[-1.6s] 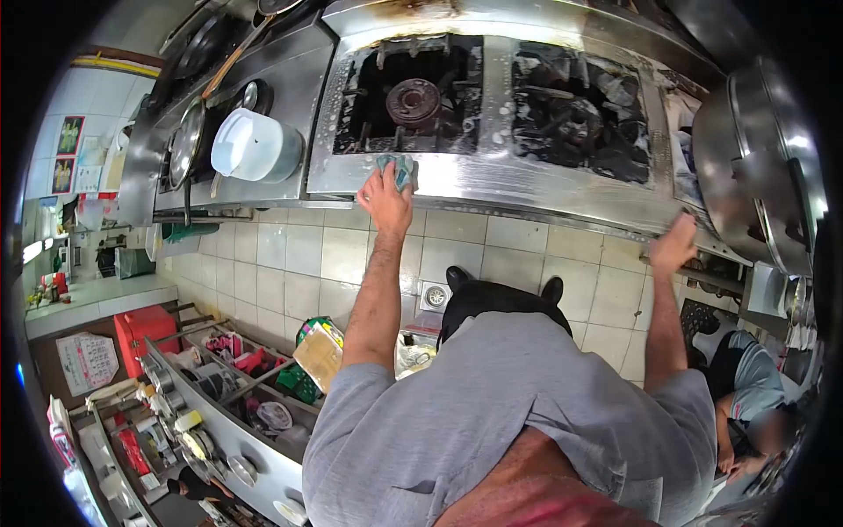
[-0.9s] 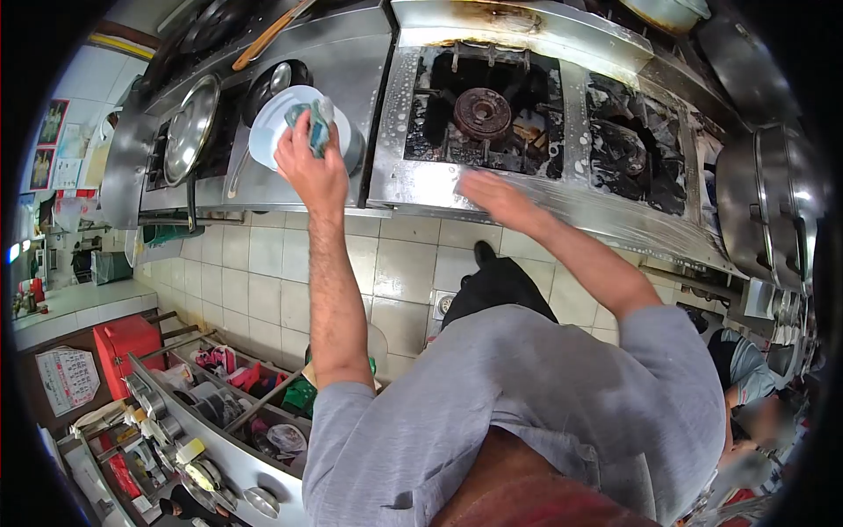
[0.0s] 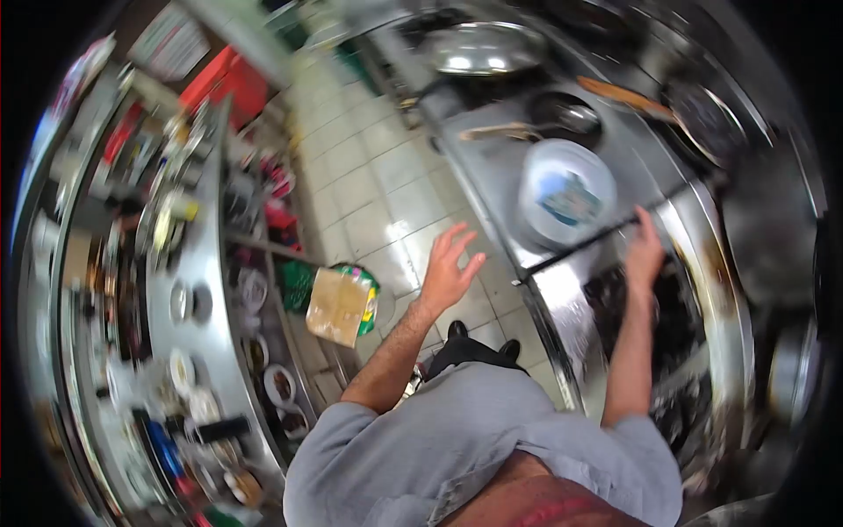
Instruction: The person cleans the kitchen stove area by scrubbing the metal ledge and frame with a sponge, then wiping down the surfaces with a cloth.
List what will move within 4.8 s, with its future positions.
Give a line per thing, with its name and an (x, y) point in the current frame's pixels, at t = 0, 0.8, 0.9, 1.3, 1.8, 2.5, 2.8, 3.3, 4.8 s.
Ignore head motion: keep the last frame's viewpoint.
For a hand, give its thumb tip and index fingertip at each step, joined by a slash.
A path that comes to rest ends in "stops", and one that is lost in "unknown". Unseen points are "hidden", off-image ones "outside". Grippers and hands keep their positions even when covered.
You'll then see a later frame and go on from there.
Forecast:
beige wiping cloth: hidden hidden hidden hidden (135, 161) (146, 202) (149, 212) (151, 216) (112, 265)
left hand: (479, 258)/(471, 235) (307, 212)/(303, 206) (304, 205)/(300, 201) (275, 178)/(272, 179) (294, 244)/(298, 248) (289, 198)/(298, 199) (295, 151)/(305, 149) (290, 156)/(302, 157) (191, 186)/(195, 201)
right hand: (639, 234)/(637, 205) (370, 109)/(364, 95) (347, 105)/(340, 95) (312, 66)/(307, 62) (200, 103)/(196, 104) (148, 207)/(148, 209) (155, 222)/(153, 227) (147, 219)/(149, 221) (99, 218)/(94, 225)

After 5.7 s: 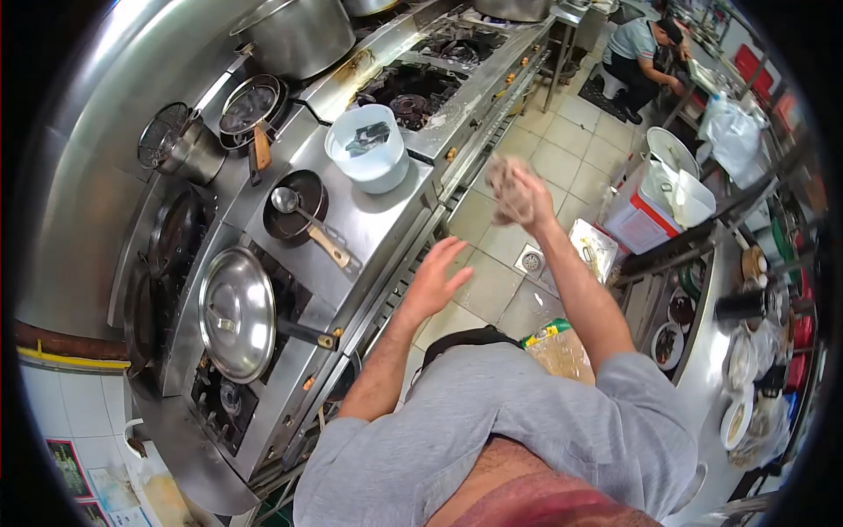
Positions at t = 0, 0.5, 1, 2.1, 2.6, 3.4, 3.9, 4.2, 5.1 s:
beige wiping cloth: (510, 192) (419, 121) (500, 56) (548, 31) (551, 23) (444, 77) (520, 45) (529, 42) (539, 58)
left hand: (470, 275)/(465, 244) (462, 178)/(454, 166) (483, 95)/(476, 88) (512, 53)/(504, 47) (499, 52)/(490, 45) (431, 109)/(414, 103) (470, 86)/(455, 78) (514, 54)/(500, 43) (525, 56)/(511, 41)
right hand: (517, 173)/(502, 168) (423, 138)/(422, 126) (502, 49)/(505, 45) (544, 24)/(553, 26) (549, 16)/(548, 17) (443, 126)/(435, 123) (513, 47)/(519, 40) (522, 40)/(530, 37) (526, 71)/(526, 68)

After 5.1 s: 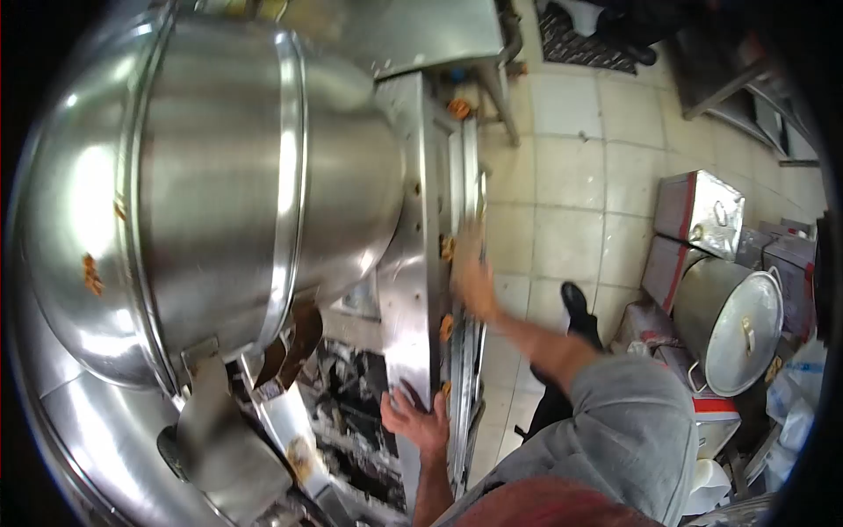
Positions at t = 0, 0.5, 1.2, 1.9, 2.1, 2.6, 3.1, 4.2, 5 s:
beige wiping cloth: (466, 257) (460, 183) (375, 364) (456, 124) (466, 288) (457, 293) (464, 331) (455, 332) (496, 303)
left hand: (439, 395)/(394, 391) (439, 413)/(391, 403) (404, 427)/(370, 424) (441, 402)/(395, 395) (439, 400)/(394, 394) (436, 403)/(391, 397) (428, 417)/(387, 406) (435, 458)/(399, 455) (435, 455)/(399, 452)
right hand: (459, 280)/(454, 266) (450, 177)/(444, 171) (403, 388)/(398, 373) (461, 142)/(459, 129) (465, 302)/(457, 287) (464, 295)/(454, 279) (466, 340)/(460, 326) (445, 313)/(439, 316) (485, 290)/(494, 271)

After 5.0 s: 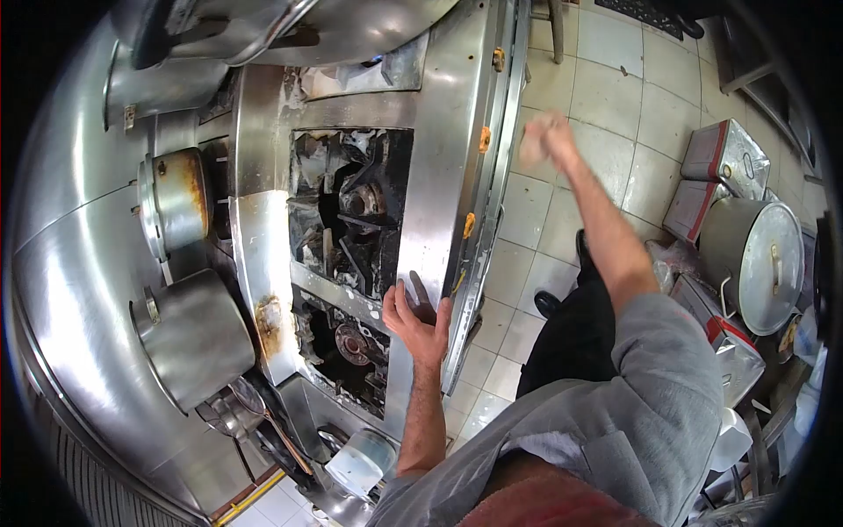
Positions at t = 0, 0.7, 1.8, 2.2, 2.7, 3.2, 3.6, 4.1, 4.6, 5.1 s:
beige wiping cloth: (536, 140) (509, 128) (535, 120) (486, 226) (511, 151) (496, 151) (498, 149) (431, 91) (383, 446) (421, 170)
left hand: (445, 301)/(400, 284) (446, 303)/(401, 285) (448, 302)/(404, 283) (452, 299)/(407, 280) (449, 303)/(407, 283) (447, 301)/(406, 281) (448, 301)/(406, 281) (420, 346)/(384, 337) (376, 470)/(354, 467) (414, 402)/(385, 397)
right hand: (528, 118)/(537, 109) (491, 147)/(497, 120) (530, 116)/(543, 92) (482, 239)/(482, 224) (496, 152)/(499, 144) (477, 154)/(485, 122) (482, 148)/(493, 120) (417, 134)/(411, 102) (395, 462)/(383, 456) (439, 180)/(428, 168)

